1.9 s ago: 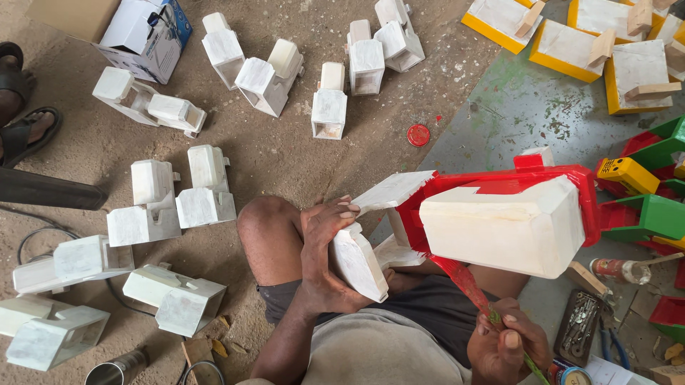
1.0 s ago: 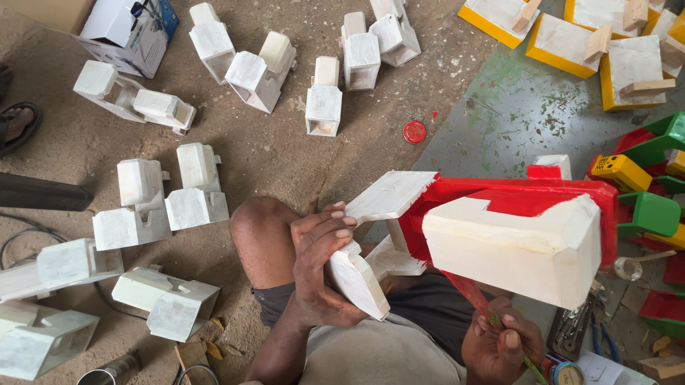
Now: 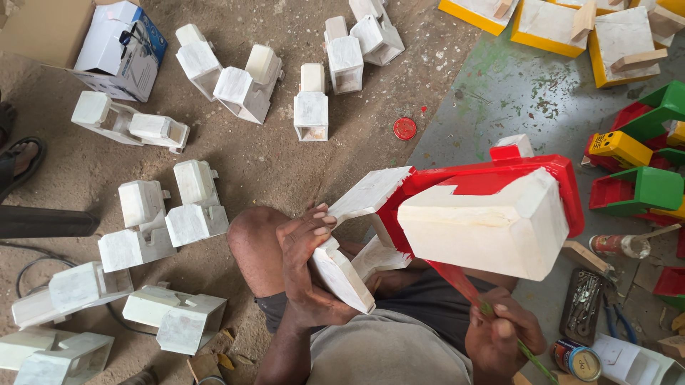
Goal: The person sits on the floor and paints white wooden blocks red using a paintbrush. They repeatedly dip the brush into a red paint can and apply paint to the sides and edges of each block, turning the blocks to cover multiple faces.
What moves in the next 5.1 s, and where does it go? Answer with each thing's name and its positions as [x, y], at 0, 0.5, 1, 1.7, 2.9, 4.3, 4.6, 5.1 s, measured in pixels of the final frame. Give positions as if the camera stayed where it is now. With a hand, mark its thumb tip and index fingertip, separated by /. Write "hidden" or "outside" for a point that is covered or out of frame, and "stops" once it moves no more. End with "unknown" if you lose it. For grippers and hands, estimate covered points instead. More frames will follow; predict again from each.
white and red wooden toy truck: [441, 222] [439, 222] [441, 221] [405, 198] [415, 227] [408, 224] [417, 225] [427, 219]
green-handled paintbrush: [487, 308] [497, 302] [502, 305] [545, 285] [573, 246] [531, 213] [481, 199] [484, 194]
left hand: [386, 277]/[325, 232] [380, 284]/[325, 231] [382, 282]/[325, 229] [362, 258]/[310, 193] [356, 270]/[396, 261] [355, 235]/[407, 153] [378, 227]/[421, 138] [402, 227]/[434, 122]
right hand: [504, 325]/[499, 309] [510, 312]/[502, 300] [508, 309]/[503, 297] [564, 302]/[551, 291] [598, 274]/[576, 245] [479, 263]/[514, 223] [431, 250]/[467, 215] [436, 230]/[474, 214]

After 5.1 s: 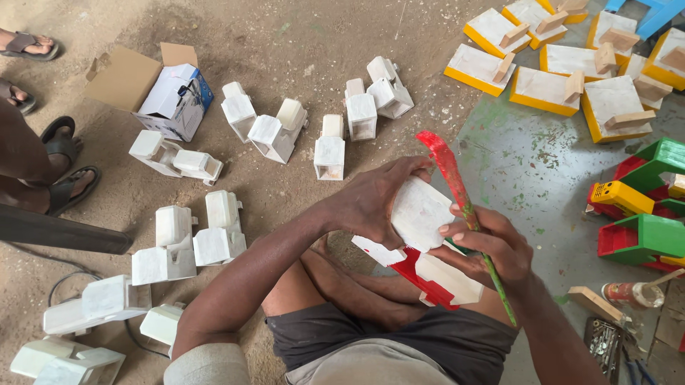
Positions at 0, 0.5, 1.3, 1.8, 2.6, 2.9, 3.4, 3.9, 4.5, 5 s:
white and red wooden toy truck: [423, 241] [431, 234] [445, 241] [392, 256] [393, 269] [396, 270] [394, 271] [396, 273] [396, 266] [384, 263]
green-handled paintbrush: [471, 219] [497, 217] [542, 213] [595, 311] [531, 339] [521, 335] [521, 344] [517, 346] [523, 340] [554, 294]
left hand: [401, 249]/[429, 159] [385, 217]/[402, 143] [390, 199]/[423, 188] [363, 211]/[414, 201] [390, 247]/[437, 234] [392, 246]/[437, 235] [386, 249]/[434, 235] [394, 244]/[437, 235] [394, 243]/[431, 233] [380, 224]/[420, 225]
right hand: [431, 252]/[461, 235] [460, 239]/[488, 235] [484, 242]/[528, 223] [619, 344]/[621, 313] [526, 342]/[529, 327] [511, 339]/[518, 325] [508, 344]/[518, 331] [504, 340]/[511, 327] [509, 338]/[515, 325] [537, 278]/[541, 274]

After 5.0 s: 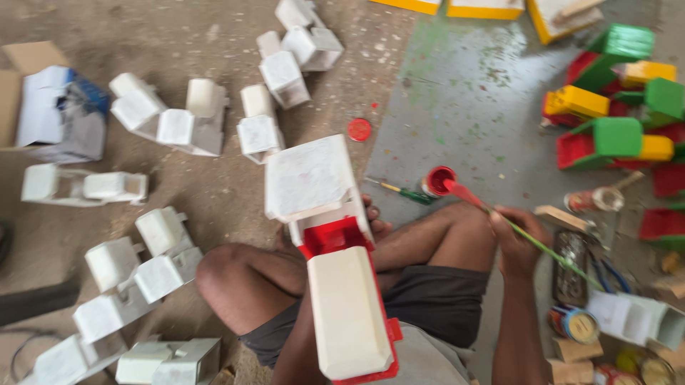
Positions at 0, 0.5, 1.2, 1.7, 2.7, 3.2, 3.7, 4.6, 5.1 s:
green-handled paintbrush: [514, 227] [488, 187] [497, 187] [508, 192] [477, 278] [466, 285] stops
left hand: [322, 212]/[365, 201] [313, 215]/[363, 196] [316, 212]/[363, 195] [289, 231]/[359, 194] [333, 210]/[367, 197] [323, 218]/[365, 202] [318, 216]/[365, 202] [315, 219]/[369, 201] [310, 220]/[367, 205]
right hand: [495, 216]/[499, 209] [464, 175]/[467, 173] [473, 177]/[472, 177] [482, 177]/[485, 178] [472, 281]/[473, 264] [453, 288]/[458, 271] stops

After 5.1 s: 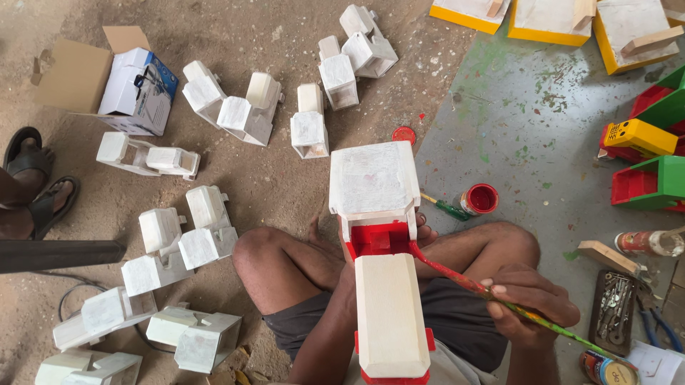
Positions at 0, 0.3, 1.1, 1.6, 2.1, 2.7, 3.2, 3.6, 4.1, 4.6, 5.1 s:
white and red wooden toy truck: [383, 257] [390, 255] [403, 254] [398, 259] [392, 259] [389, 260] [383, 260] [372, 259] [365, 263] [363, 265] [363, 229]
green-handled paintbrush: [503, 303] [513, 307] [519, 300] [513, 293] [509, 298] [507, 297] [509, 298] [510, 308] [507, 309] [506, 312] [553, 299]
left hand: [354, 213]/[410, 207] [340, 202]/[407, 189] [342, 199]/[385, 183] [342, 202]/[381, 187] [351, 198]/[399, 187] [353, 203]/[403, 195] [353, 207]/[404, 201] [360, 208]/[408, 205] [362, 217]/[404, 205] [357, 216]/[402, 206] [296, 208]/[341, 181]
right hand: [490, 301]/[498, 286] [502, 309]/[511, 292] [507, 305]/[515, 286] [503, 298]/[509, 280] [499, 302]/[503, 285] [494, 299]/[499, 284] [497, 302]/[501, 285] [493, 308]/[497, 292] [489, 309]/[487, 292] [501, 319]/[494, 301] [564, 312]/[554, 295]

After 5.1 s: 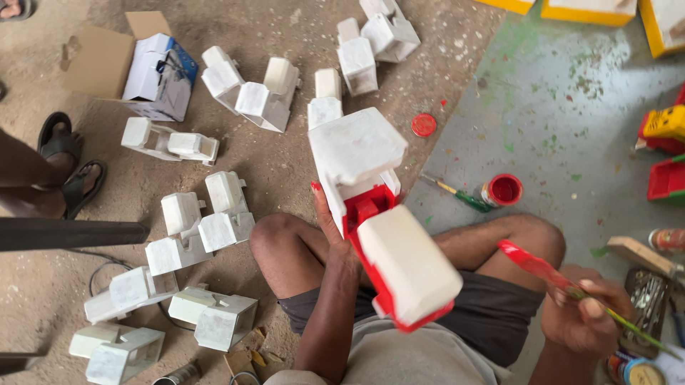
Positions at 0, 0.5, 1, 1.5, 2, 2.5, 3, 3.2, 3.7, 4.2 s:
white and red wooden toy truck: [380, 216] [380, 187] [376, 187] [373, 172] [387, 185] [401, 191] [400, 191] [410, 193] [404, 223] [409, 212]
green-handled paintbrush: [580, 295] [609, 282] [588, 277] [540, 214] [483, 144] [485, 147] [461, 152] [466, 163] [458, 185] [461, 171]
left hand: [312, 194]/[358, 167] [314, 185]/[328, 170] [320, 186]/[333, 177] [340, 189]/[327, 176] [411, 236]/[335, 189] [422, 244]/[344, 199] [426, 255]/[349, 196] [406, 227]/[335, 166] [412, 199]/[411, 179] [407, 195]/[403, 181]
right hand: [592, 309]/[581, 291] [631, 304]/[617, 293] [611, 303]/[595, 287] [539, 250]/[536, 223] [433, 157]/[477, 124] [430, 157]/[472, 128] [419, 162]/[436, 151] [426, 172]/[442, 165] [421, 182]/[436, 185] [427, 184]/[439, 183]

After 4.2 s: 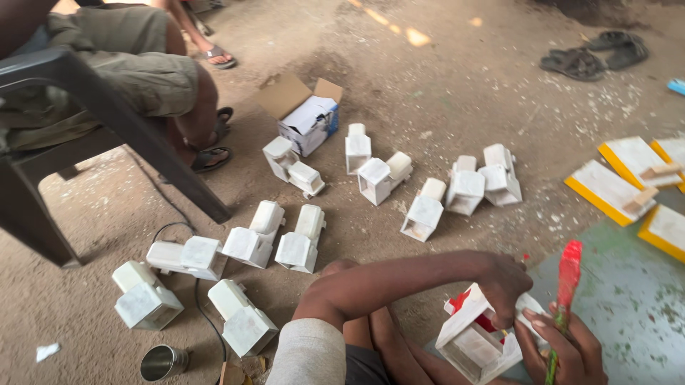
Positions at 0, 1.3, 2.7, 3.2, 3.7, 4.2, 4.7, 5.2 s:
white and red wooden toy truck: [487, 332] [455, 289] [452, 289] [452, 286] [474, 289] [494, 288] [500, 288] [501, 291]
green-handled paintbrush: [560, 321] outside outside outside outside outside outside outside
left hand: [488, 317]/[486, 304] [463, 299]/[457, 246] [458, 305]/[450, 247] [459, 301]/[452, 245] [490, 311]/[472, 248] [511, 334]/[492, 254] [517, 344]/[497, 257] [516, 346]/[496, 258]
right hand: [518, 316]/[537, 319] outside outside outside outside outside outside outside

